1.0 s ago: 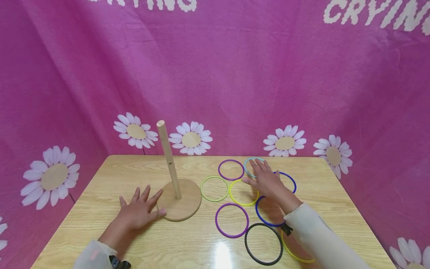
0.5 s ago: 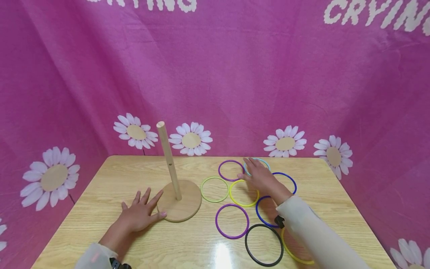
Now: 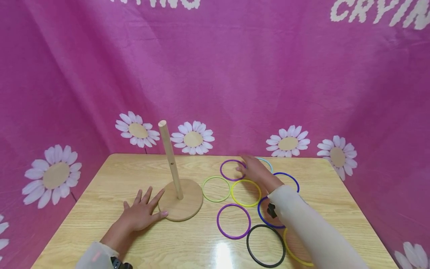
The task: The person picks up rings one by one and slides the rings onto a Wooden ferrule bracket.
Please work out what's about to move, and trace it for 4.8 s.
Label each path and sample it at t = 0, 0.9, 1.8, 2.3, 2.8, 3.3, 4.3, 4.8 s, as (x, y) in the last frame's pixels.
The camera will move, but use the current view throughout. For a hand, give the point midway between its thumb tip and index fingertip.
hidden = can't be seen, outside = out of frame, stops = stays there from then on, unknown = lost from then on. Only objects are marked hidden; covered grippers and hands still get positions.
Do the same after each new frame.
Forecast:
purple ring: (233, 170) (233, 170) (233, 171) (233, 170) (233, 167) (230, 165) (213, 156) (200, 140)
right hand: (240, 159) (233, 158) (233, 159) (234, 158) (234, 157) (235, 152) (221, 143) (209, 127)

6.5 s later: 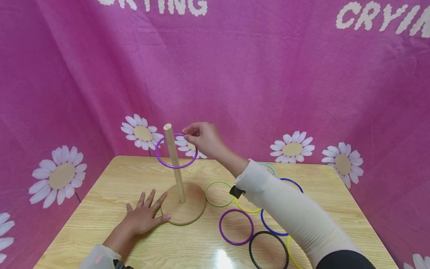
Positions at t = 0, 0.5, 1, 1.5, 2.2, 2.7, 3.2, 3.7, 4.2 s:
purple ring: (177, 151) (178, 167) (182, 181) (185, 195) (185, 199) stops
right hand: (188, 136) (190, 152) (192, 166) (195, 178) (195, 184) (195, 185) (197, 184) (211, 177) (222, 178)

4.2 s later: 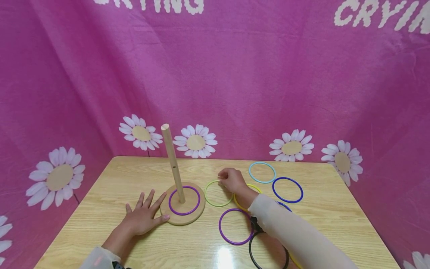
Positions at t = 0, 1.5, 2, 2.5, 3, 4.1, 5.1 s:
light green ring: (219, 193) (220, 187) (216, 171) (211, 151) (200, 130) (174, 148) (180, 185)
right hand: (221, 178) (224, 173) (222, 160) (217, 141) (209, 122) (187, 135) (192, 170)

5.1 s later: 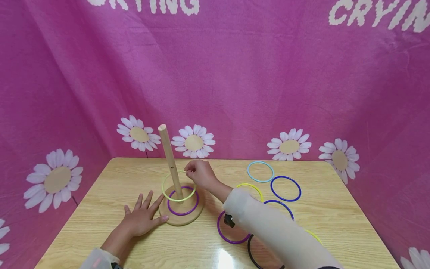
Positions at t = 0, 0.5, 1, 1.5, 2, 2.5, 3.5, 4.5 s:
light green ring: (179, 185) (181, 195) (183, 198) stops
right hand: (190, 170) (194, 180) (196, 184) (196, 185) (198, 184) (205, 188) (220, 205) (221, 209)

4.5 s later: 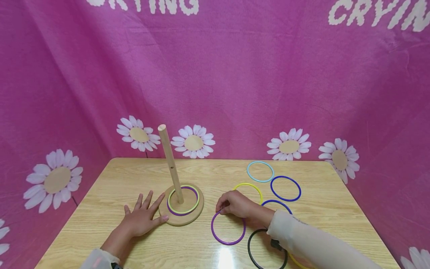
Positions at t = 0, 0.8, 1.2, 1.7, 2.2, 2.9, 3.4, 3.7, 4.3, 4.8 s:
purple ring: (228, 227) (224, 222) (218, 205) (209, 178) (199, 149) (173, 132) (172, 153) (175, 167) (179, 187) (183, 197)
right hand: (221, 209) (221, 204) (219, 189) (212, 162) (203, 135) (185, 119) (184, 139) (187, 153) (192, 174) (196, 183)

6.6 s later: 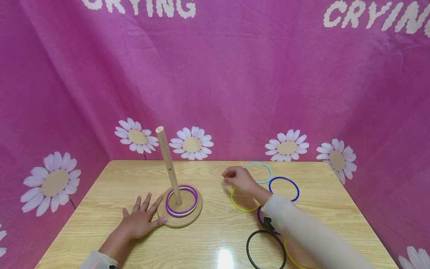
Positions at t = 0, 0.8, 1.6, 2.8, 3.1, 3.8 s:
yellow ring: (246, 198) (246, 198) (240, 200) (217, 169) (209, 153) (187, 129)
right hand: (226, 176) (239, 184) (238, 185) (224, 158) (217, 144) (198, 119)

